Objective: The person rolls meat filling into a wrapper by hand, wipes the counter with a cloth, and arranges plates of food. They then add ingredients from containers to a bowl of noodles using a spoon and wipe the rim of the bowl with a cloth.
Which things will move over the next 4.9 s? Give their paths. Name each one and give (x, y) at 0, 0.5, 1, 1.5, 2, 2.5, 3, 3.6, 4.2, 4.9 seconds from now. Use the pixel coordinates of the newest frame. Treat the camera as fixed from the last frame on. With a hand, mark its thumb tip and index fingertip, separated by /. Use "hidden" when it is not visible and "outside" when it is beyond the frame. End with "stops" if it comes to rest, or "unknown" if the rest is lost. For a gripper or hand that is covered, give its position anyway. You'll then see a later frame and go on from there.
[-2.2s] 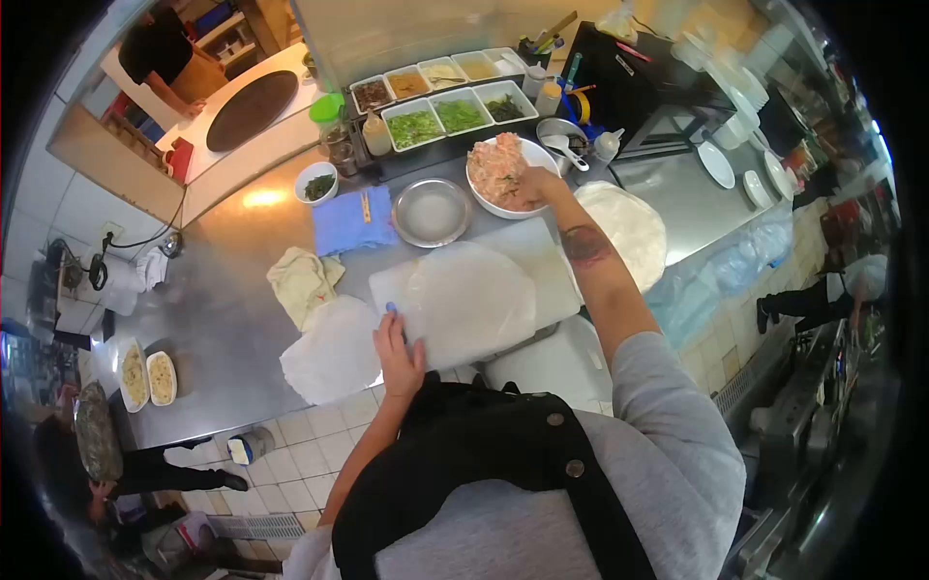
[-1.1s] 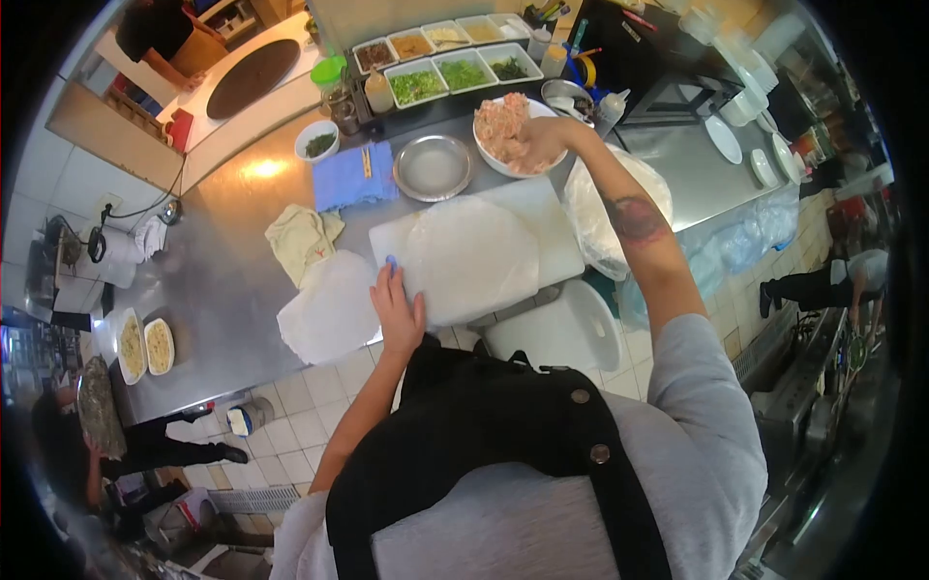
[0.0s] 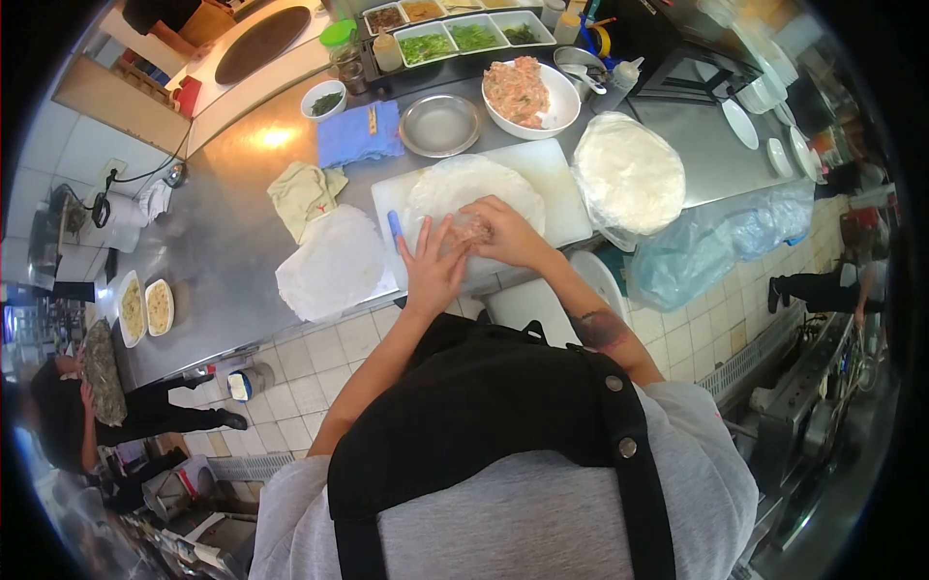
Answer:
portion of pink minced meat filling: (472, 232) (472, 241) (473, 241) (462, 245) (463, 248) (455, 248) (455, 247) (472, 244) (484, 237) (482, 239)
left hand: (460, 260)/(467, 243) (464, 251)/(465, 238) (470, 259)/(468, 228) (459, 254)/(454, 235) (451, 254)/(450, 245) (453, 258)/(451, 240) (436, 258)/(437, 245) (472, 252)/(468, 236) (481, 244)/(480, 232) (486, 246)/(482, 231)
right hand: (475, 247)/(469, 216) (482, 240)/(479, 234) (479, 251)/(467, 227) (477, 247)/(469, 238) (468, 248)/(468, 239) (469, 255)/(459, 238) (477, 252)/(469, 236) (488, 241)/(482, 235) (494, 244)/(492, 229) (499, 244)/(495, 232)

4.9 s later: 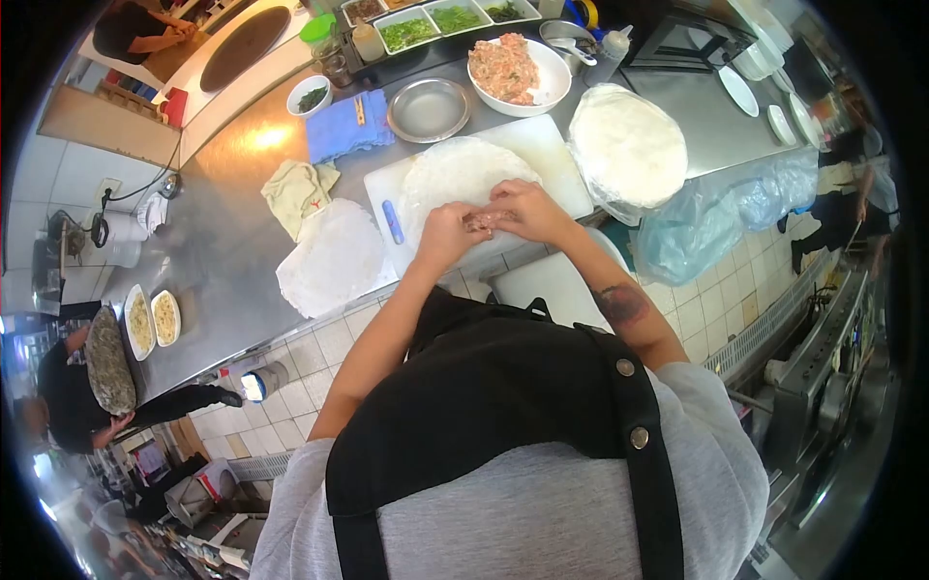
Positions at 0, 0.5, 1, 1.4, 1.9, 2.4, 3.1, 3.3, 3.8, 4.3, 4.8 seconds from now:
portion of pink minced meat filling: (479, 222) (488, 216) (498, 217) (504, 213) (514, 212) (515, 211) (504, 215) (511, 215) (507, 212) (498, 216) (483, 222)
left hand: (484, 230)/(478, 214) (491, 224)/(489, 214) (498, 223)/(499, 206) (507, 215)/(506, 207) (525, 220)/(526, 211) (521, 216)/(520, 204) (501, 226)/(504, 212) (519, 221)/(523, 206) (494, 215)/(494, 211) (492, 225)/(497, 214) (454, 241)/(455, 226)
right hand: (497, 226)/(492, 214) (504, 213)/(505, 208) (512, 218)/(505, 196) (521, 220)/(518, 206) (526, 210)/(529, 207) (528, 216)/(528, 199) (534, 215)/(548, 201) (529, 214)/(535, 203) (523, 211)/(520, 205) (517, 221)/(512, 207) (527, 222)/(517, 201)

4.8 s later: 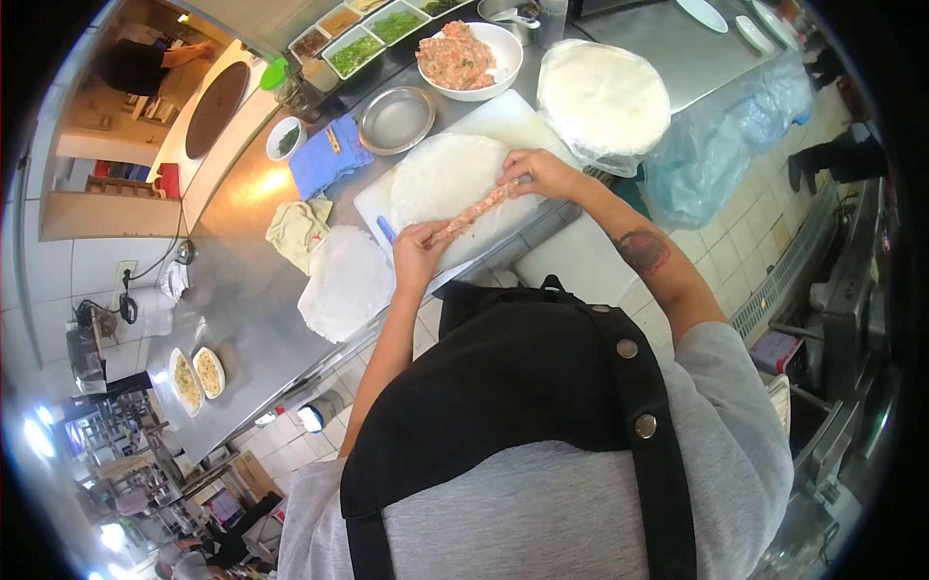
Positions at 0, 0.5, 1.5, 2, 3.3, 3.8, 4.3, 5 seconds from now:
round white wrapper: (460, 194) (460, 194) (460, 194) (460, 194) (460, 194) (460, 194) (461, 197) (439, 181)
left hand: (449, 240)/(447, 224) (437, 245)/(435, 233) (420, 254)/(414, 249) (428, 262)/(411, 248) (426, 260)/(425, 249) (433, 273)/(417, 250) (473, 278)/(473, 249) (454, 242)/(449, 215)
right hand: (517, 202)/(501, 184) (448, 254)/(447, 235) (524, 179)/(521, 172) (542, 197)/(535, 183) (462, 237)/(467, 226) (528, 241)/(530, 239) (510, 227)/(507, 231) (470, 187)/(457, 175)

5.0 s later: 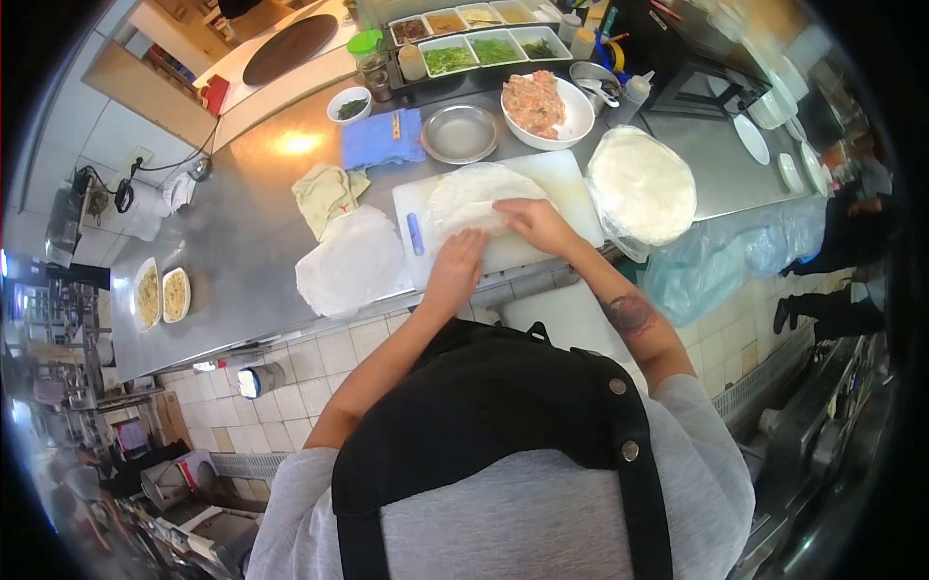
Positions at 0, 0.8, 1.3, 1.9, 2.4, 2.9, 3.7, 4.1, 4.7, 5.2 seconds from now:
left hand: (477, 262)/(484, 236) (470, 250)/(469, 238) (483, 247)/(485, 233) (489, 244)/(489, 231) (454, 249)/(459, 238) (457, 252)/(459, 239) (458, 254)/(459, 234) (450, 245)/(448, 235) (464, 238)/(470, 225) (456, 241)/(462, 227)
right hand: (509, 219)/(501, 204) (499, 240)/(495, 228) (534, 236)/(522, 221) (509, 242)/(503, 227) (483, 252)/(480, 238) (477, 251)/(474, 238) (538, 235)/(530, 217) (539, 226)/(536, 215) (524, 222)/(517, 213) (527, 226)/(520, 212)

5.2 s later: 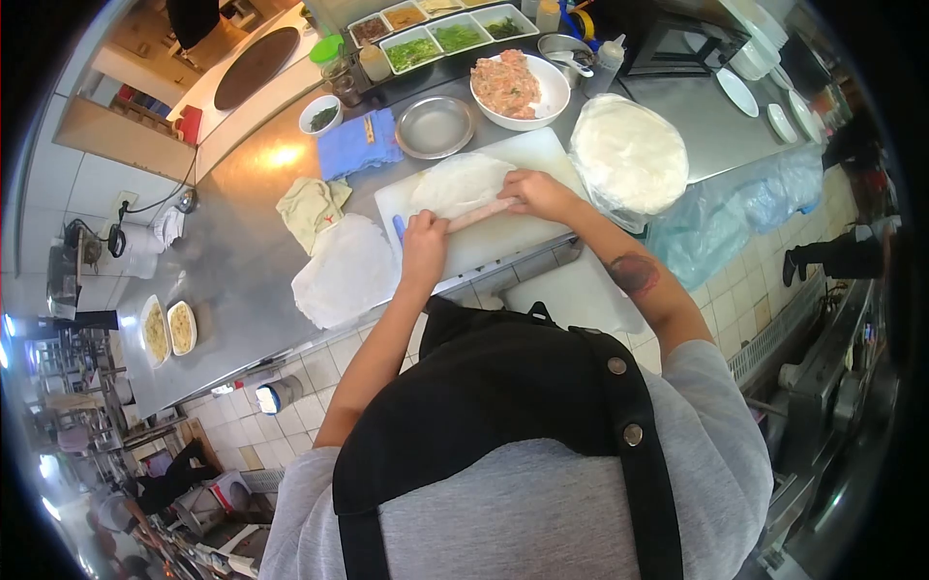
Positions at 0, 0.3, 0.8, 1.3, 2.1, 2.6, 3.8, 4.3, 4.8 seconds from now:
left hand: (444, 238)/(448, 223) (438, 237)/(441, 224) (430, 220)/(431, 217) (444, 231)/(450, 212) (427, 223)/(431, 216) (417, 212)/(421, 210) (418, 218)/(415, 210) (414, 206)/(414, 204) (417, 210)/(413, 201)
right hand: (514, 212)/(505, 199) (516, 208)/(510, 195) (511, 190)/(509, 188) (494, 206)/(479, 200) (518, 193)/(508, 182) (513, 181)/(508, 175) (516, 187)/(505, 173) (513, 172)/(512, 166) (507, 171)/(500, 165)

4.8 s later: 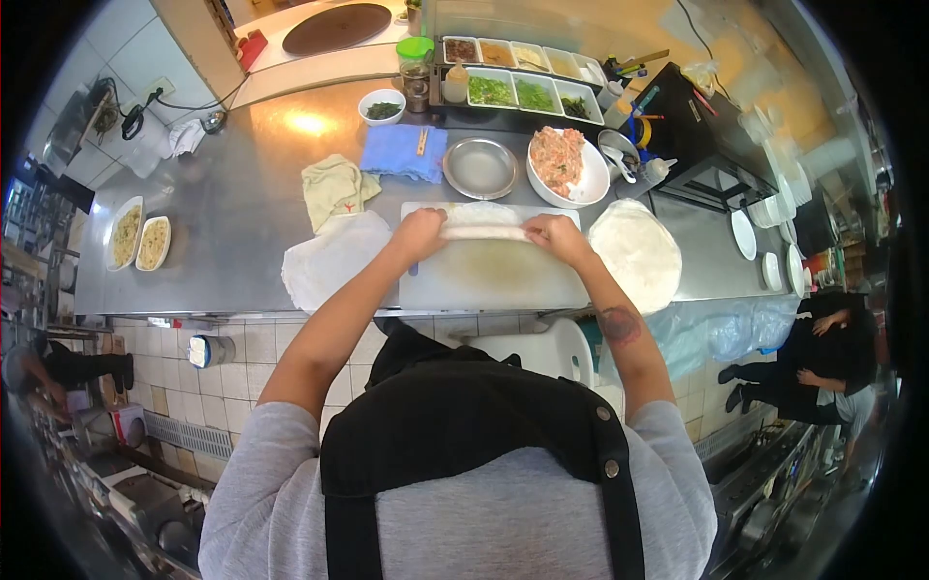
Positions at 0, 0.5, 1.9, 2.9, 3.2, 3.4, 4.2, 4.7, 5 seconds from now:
round white wrapper: (483, 225) (483, 221) (480, 248) (481, 234) (480, 232) (481, 249) (513, 236) (517, 241) (521, 250)
left hand: (439, 237)/(438, 227) (435, 220)/(437, 218) (441, 255)/(438, 245) (440, 227)/(440, 210) (491, 254)/(490, 259) (488, 233)/(489, 241) (534, 244)/(529, 243) (529, 250)/(529, 249) (545, 265)/(540, 259)
right hand: (532, 236)/(528, 228) (529, 224)/(524, 221) (517, 267)/(515, 248) (510, 249)/(502, 230) (506, 241)/(496, 225) (497, 268)/(498, 255) (533, 233)/(529, 224) (529, 244)/(529, 236) (544, 248)/(537, 240)

